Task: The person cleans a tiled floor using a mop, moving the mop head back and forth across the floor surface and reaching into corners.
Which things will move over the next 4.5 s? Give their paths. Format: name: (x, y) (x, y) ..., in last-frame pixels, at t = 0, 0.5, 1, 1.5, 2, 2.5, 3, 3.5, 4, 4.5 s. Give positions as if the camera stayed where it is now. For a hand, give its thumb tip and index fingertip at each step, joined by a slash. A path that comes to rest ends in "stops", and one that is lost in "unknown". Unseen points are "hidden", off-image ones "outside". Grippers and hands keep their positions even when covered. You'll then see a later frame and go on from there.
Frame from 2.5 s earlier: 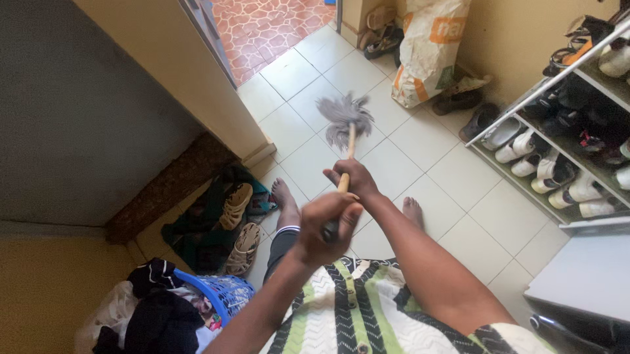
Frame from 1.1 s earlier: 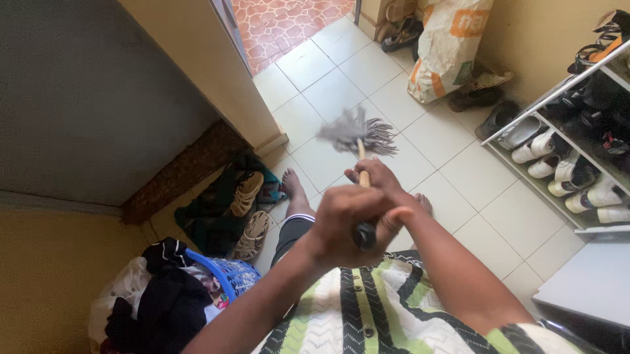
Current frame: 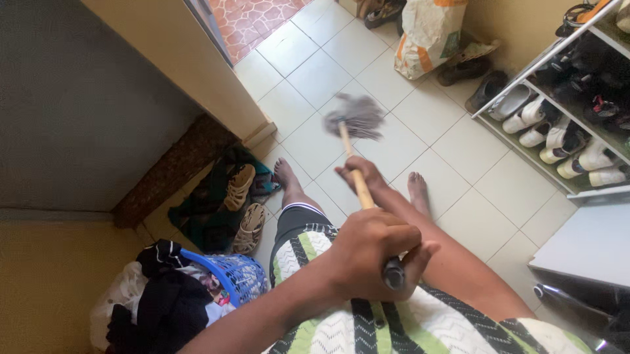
grey string mop with wooden handle: (345, 140) (341, 201) (344, 134) (313, 168) (318, 143) (334, 169) (407, 158) (387, 176) (374, 192) (393, 194)
left hand: (426, 245)/(398, 266) (322, 226)/(319, 264) (398, 219)/(382, 222) (400, 307)/(389, 292) (358, 227)/(340, 245) (358, 281)/(343, 278) (428, 270)/(399, 269) (405, 271)/(383, 292) (370, 321)/(355, 301) (321, 219)/(324, 240)
right hand: (335, 168)/(347, 172) (316, 217)/(333, 222) (340, 162)/(350, 156) (316, 213)/(326, 212) (310, 174)/(320, 176) (315, 207)/(326, 201) (383, 177)/(392, 181) (348, 196)/(365, 203) (344, 197)/(353, 204) (346, 197)/(356, 204)

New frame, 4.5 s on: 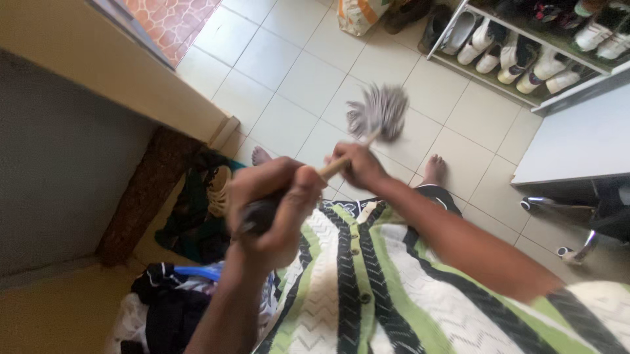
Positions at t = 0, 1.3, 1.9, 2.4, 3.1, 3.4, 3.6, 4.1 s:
grey string mop with wooden handle: (371, 138) (376, 161) (384, 105) (389, 156) (369, 146) (352, 109) (341, 106) (316, 128)
left hand: (306, 169)/(315, 192) (511, 324)/(427, 313) (312, 155)/(330, 167) (216, 72)/(232, 118) (394, 245)/(353, 275) (403, 211)/(380, 230) (385, 212)/(362, 230) (426, 263)/(371, 269)
right hand: (327, 159)/(339, 164) (342, 185)/(361, 191) (333, 130)/(353, 138) (322, 136)/(332, 150) (347, 166)/(356, 175) (339, 138)/(350, 141) (332, 143)/(344, 141) (318, 161)/(331, 160)

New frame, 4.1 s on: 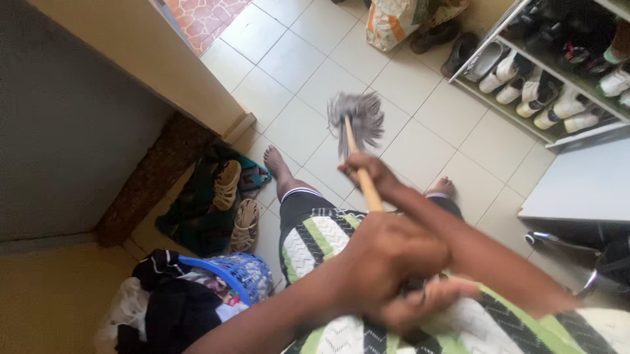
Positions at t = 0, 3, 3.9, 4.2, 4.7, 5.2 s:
grey string mop with wooden handle: (350, 138) (327, 99) (340, 109) (339, 134) (337, 119) (339, 123)
left hand: (460, 293)/(397, 289) (411, 168)/(406, 188) (422, 181)/(419, 211) (531, 214)/(495, 234) (460, 205)/(432, 234) (499, 191)/(477, 220)
right hand: (341, 170)/(354, 172) (403, 129)/(340, 132) (340, 159)/(343, 145) (343, 154)/(349, 147) (351, 165)/(354, 149) (352, 138)/(351, 139)

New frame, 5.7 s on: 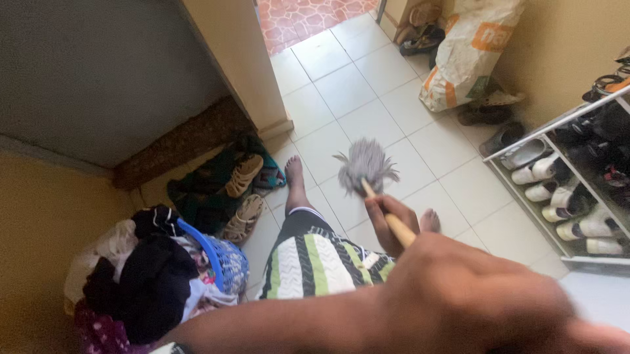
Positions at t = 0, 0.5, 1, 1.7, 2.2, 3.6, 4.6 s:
grey string mop with wooden handle: (367, 187) (358, 187) (353, 178) (373, 169) (386, 171) (437, 191) (378, 194)
left hand: (527, 288)/(476, 318) (415, 191)/(425, 213) (477, 291)/(501, 295) (476, 277)/(432, 299) (512, 334)/(489, 319) (486, 266)/(462, 276) outside
right hand: (388, 222)/(389, 198) (349, 193)/(350, 191) (354, 201)/(352, 201) (363, 201)/(362, 188) (377, 193)/(377, 194) (398, 211)/(404, 203) (347, 211)/(353, 210)

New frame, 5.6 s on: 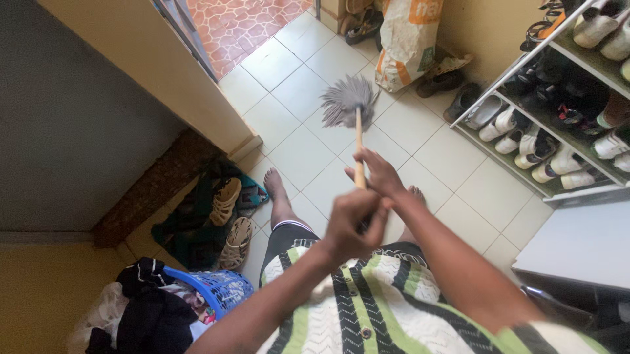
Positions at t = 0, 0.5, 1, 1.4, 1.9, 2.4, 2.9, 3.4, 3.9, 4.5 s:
grey string mop with wooden handle: (358, 129) (421, 191) (363, 149) (329, 188) (356, 165) (390, 213) (429, 195) (373, 250) (361, 201) (397, 211)
left hand: (387, 203)/(372, 218) (458, 296)/(474, 289) (393, 251)/(397, 247) (414, 311)/(402, 302) (420, 311)/(430, 306) (397, 291)/(400, 291) (425, 295)/(399, 304) outside outside/(458, 344) (406, 353)/outside
right hand: (347, 171)/(357, 158) (407, 206)/(419, 203) (349, 166)/(358, 173) (328, 215)/(342, 220) (348, 184)/(355, 191) (348, 216)/(350, 219) (387, 197)/(389, 202) (329, 247)/(336, 250) (370, 261)/(365, 235) (377, 220)/(375, 219)

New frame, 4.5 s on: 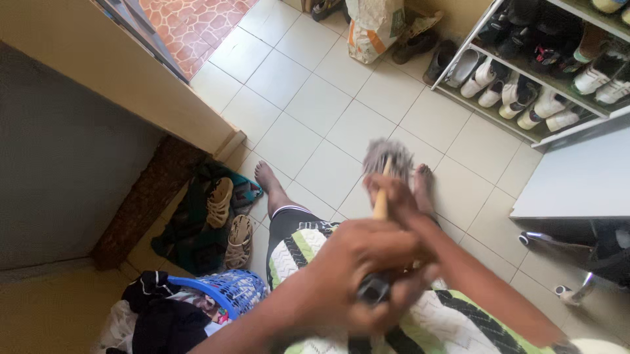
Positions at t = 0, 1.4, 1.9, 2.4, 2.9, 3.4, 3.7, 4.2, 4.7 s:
grey string mop with wooden handle: (387, 167) (268, 99) (251, 77) (255, 143) (276, 121) (323, 146) (325, 119) (285, 175) (275, 152)
left hand: (414, 278)/(398, 288) (324, 173)/(315, 182) (323, 146)/(312, 154) (239, 202)/(239, 217) (335, 185)/(324, 205) (319, 206)/(316, 229) (364, 210)/(348, 224) (367, 246)/(332, 282) (363, 221)/(354, 222)
right hand: (370, 186)/(368, 186) (280, 145)/(288, 137) (263, 136)/(278, 135) (243, 187)/(267, 193) (283, 161)/(289, 156) (305, 175)/(310, 174) (320, 149)/(324, 151) (283, 196)/(297, 199) (291, 165)/(291, 170)

